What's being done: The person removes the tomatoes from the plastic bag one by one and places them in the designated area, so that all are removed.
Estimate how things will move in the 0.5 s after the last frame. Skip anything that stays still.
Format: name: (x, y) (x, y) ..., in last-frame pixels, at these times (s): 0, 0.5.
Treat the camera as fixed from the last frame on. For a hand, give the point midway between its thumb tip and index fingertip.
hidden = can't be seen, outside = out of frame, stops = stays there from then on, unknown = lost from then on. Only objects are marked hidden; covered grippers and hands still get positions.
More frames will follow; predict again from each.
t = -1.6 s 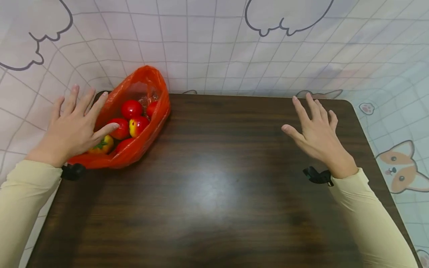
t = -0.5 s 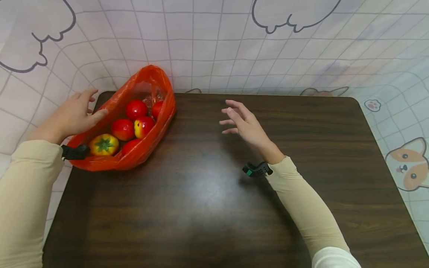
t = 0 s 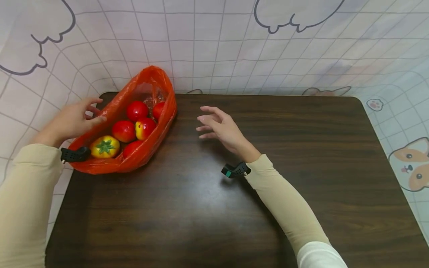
right hand: (201, 114) (178, 118)

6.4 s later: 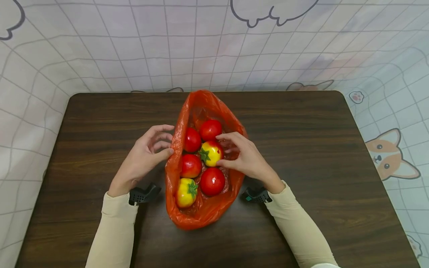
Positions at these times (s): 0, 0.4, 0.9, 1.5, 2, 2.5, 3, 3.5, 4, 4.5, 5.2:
yellow tomato with green stem: (212, 153) (212, 153) (214, 152) (219, 147) (237, 132) (256, 122) (264, 121) (261, 124) stops
right hand: (217, 151) (215, 151) (217, 152) (224, 147) (242, 133) (260, 124) (265, 123) (264, 126) (263, 128) (266, 127) (272, 122)

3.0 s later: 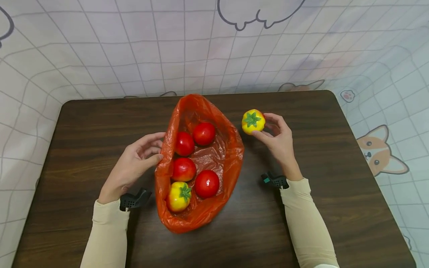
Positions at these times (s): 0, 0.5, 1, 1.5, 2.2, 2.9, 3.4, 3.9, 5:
right hand: (256, 123) (255, 126) (254, 128) (257, 127) (262, 123) (238, 142) (216, 164) (210, 176) (210, 180)

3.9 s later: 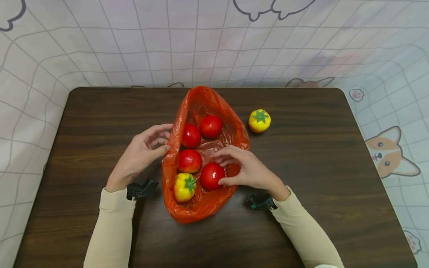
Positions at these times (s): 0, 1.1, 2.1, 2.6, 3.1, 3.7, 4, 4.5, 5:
red tomato: (212, 176) (212, 176) (219, 163) (233, 147) (254, 131) (276, 117) (280, 115) (285, 116) (289, 118)
right hand: (216, 168) (215, 172) (223, 159) (237, 145) (257, 129) (278, 116) (281, 116) (285, 116) (289, 118)

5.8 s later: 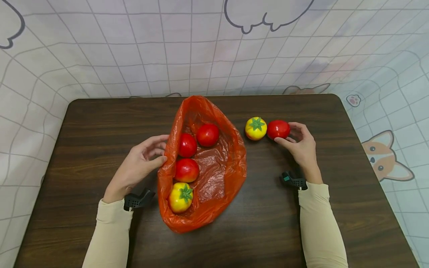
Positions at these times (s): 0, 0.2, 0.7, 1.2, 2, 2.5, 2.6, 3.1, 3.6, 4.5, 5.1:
right hand: (280, 130) (280, 131) (284, 129) (286, 125) (276, 116) (243, 117) (238, 117) (212, 125) (206, 129) (206, 134) (207, 136)

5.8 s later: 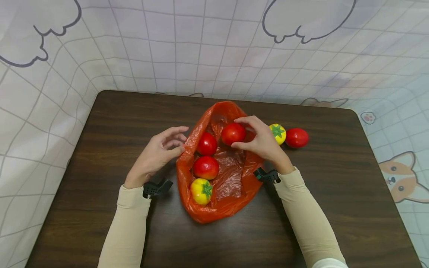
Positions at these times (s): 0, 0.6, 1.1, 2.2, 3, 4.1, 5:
red tomato: (233, 134) (244, 128) (257, 126) (307, 122) (324, 129) (322, 140) (319, 142)
right hand: (232, 134) (244, 128) (258, 125) (307, 121) (321, 126) (319, 137) (316, 139)

